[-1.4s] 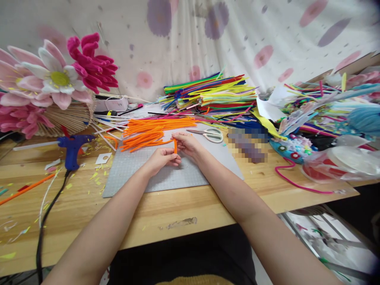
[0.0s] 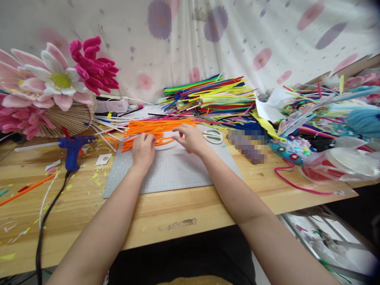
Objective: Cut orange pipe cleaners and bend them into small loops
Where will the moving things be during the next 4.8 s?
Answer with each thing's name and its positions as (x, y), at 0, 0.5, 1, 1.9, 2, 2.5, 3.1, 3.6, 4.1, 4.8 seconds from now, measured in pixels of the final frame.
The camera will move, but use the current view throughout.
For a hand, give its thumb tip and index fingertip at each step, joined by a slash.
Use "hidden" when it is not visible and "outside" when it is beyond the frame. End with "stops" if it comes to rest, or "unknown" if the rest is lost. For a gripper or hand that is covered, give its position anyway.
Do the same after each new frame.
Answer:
orange pipe cleaner: (161, 139) (169, 133) (167, 138) (169, 140) (170, 140) (174, 143) (182, 143) (192, 140) hidden hidden
orange pipe cleaner: (163, 143) (163, 143) (163, 143) (163, 143) (163, 143) (163, 143) (163, 143) (163, 142) (168, 141) (168, 137)
left hand: (154, 141)/(156, 140) (160, 140)/(164, 138) (173, 147)/(174, 145) (175, 151)/(176, 149) (173, 150)/(176, 148) (177, 152)/(179, 149) (176, 148)/(176, 146) (157, 146)/(156, 144) (161, 141)/(162, 141) (170, 144)/(169, 138)
right hand: (174, 136)/(173, 133) (172, 133)/(173, 137) (168, 140)/(171, 142) (171, 139)/(171, 140) (173, 136)/(171, 138) (172, 133)/(172, 138) (178, 133)/(182, 134) (187, 133)/(192, 134) (174, 142)/(173, 140) (169, 141)/(172, 143)

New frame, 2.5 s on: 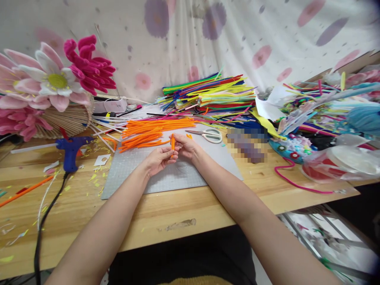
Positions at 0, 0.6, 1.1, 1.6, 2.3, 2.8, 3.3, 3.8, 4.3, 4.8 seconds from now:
orange pipe cleaner: (173, 143) (181, 143) (191, 140) hidden hidden hidden hidden hidden hidden hidden
orange pipe cleaner: (161, 144) (161, 144) (162, 143) (166, 141) (166, 137) (168, 140) (169, 141) (173, 144) stops
left hand: (175, 152)/(178, 150) (175, 148)/(175, 146) (156, 146)/(155, 144) (159, 141)/(161, 141) (169, 144)/(168, 138) (173, 150)/(173, 142) (175, 153)/(175, 143) (177, 157)/(177, 148) (175, 154)/(176, 146) (176, 154)/(177, 147)
right hand: (171, 133)/(171, 138) (176, 132)/(181, 133) (186, 133)/(191, 134) (172, 142)/(172, 140) (167, 141)/(171, 143) (166, 143)/(171, 145) (170, 137)/(169, 138) (173, 138)/(169, 141) (173, 136)/(173, 139) (173, 135)/(175, 137)

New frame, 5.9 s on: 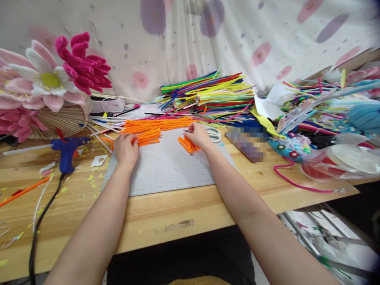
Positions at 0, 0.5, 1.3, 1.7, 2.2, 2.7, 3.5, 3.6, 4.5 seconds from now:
orange pipe cleaner: hidden (160, 137) (164, 137) (165, 138) (165, 139) (170, 143) (171, 145) (171, 144) (188, 140)
left hand: (137, 140)/(138, 137) (150, 137)/(153, 132) (170, 148)/(173, 147) (170, 148)/(173, 145) (173, 152)/(173, 149) (175, 156)/(177, 151) (175, 155)/(179, 150) (174, 155)/(178, 150) (140, 136)/(138, 134)
right hand: (185, 133)/(188, 131) (166, 140)/(168, 142) (166, 143)/(171, 144) (166, 146)/(171, 146) (165, 147)/(170, 148) (172, 135)/(166, 139) (169, 136)/(168, 138) (169, 135)/(169, 138) (185, 132)/(187, 135)

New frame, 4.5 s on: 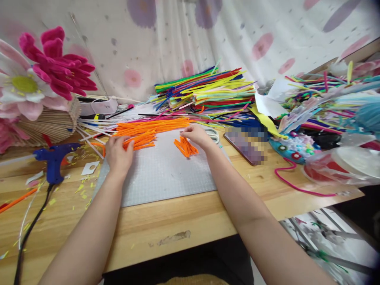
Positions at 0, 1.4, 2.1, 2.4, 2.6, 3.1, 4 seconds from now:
orange pipe cleaner: hidden (123, 138) (163, 135) (164, 138) (162, 139) (162, 142) (164, 148)
bunch of folded orange pipe cleaners: (186, 148) (173, 138) (172, 141) hidden hidden hidden hidden
left hand: (133, 141)/(131, 138) (124, 140)/(127, 132) (154, 146)/(157, 140) (165, 149)/(166, 149) (166, 149)/(166, 151) (168, 152)/(168, 153) (170, 162)/(168, 162)
right hand: (181, 135)/(184, 137) (174, 148)/(172, 130) (171, 133)/(176, 138) (164, 134)/(171, 137) (163, 135)/(169, 138) (162, 135)/(167, 138) (164, 139)/(159, 141)

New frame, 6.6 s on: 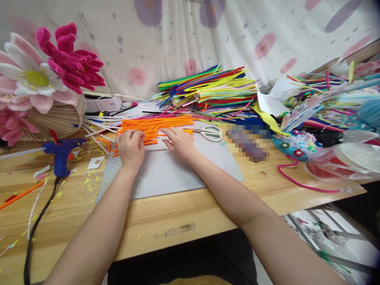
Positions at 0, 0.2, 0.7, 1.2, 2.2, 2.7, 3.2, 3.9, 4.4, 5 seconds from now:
orange pipe cleaner: (148, 138) (159, 134) (166, 138) (168, 135) (166, 133) (168, 131) (167, 132) (164, 132) (162, 138) (169, 139)
left hand: (143, 138)/(145, 137) (150, 138)/(153, 134) (168, 145)/(170, 144) (170, 147)/(170, 147) (167, 146)/(168, 147) (167, 145)/(166, 146) (169, 145)/(166, 146) (165, 144)/(166, 146) (169, 147)/(170, 149) (172, 151)/(173, 152)
right hand: (163, 139)/(161, 132) (167, 135)/(167, 137) (166, 134)/(169, 138) (168, 133)/(173, 137) (165, 136)/(171, 138) (166, 134)/(171, 136) (164, 134)/(170, 137) (168, 140)/(172, 140) (164, 142)/(167, 142) (171, 130)/(164, 136)

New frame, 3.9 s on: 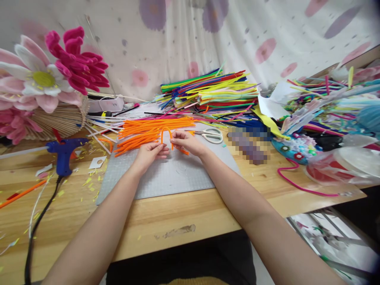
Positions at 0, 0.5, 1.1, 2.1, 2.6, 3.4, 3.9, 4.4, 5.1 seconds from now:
orange pipe cleaner: (166, 133) (164, 139) (171, 140) (176, 144) (175, 144) hidden hidden hidden hidden
orange pipe cleaner: hidden hidden hidden hidden hidden (155, 136) (165, 131) (166, 140) (166, 141)
left hand: (167, 145)/(167, 146) (171, 148)/(172, 150) (174, 152)/(175, 153) (177, 154)/(179, 155) (136, 143)/(136, 141) (145, 140)/(151, 136) (158, 141)/(161, 140) (171, 149)/(172, 147) (172, 152)/(173, 152)
right hand: (170, 141)/(174, 141) (166, 143)/(169, 143) (173, 131)/(166, 137) (174, 131)/(172, 135) (173, 140)/(174, 138) (169, 138)/(168, 131) (170, 132)/(172, 135) (167, 138)/(168, 140) (167, 138)/(169, 141)

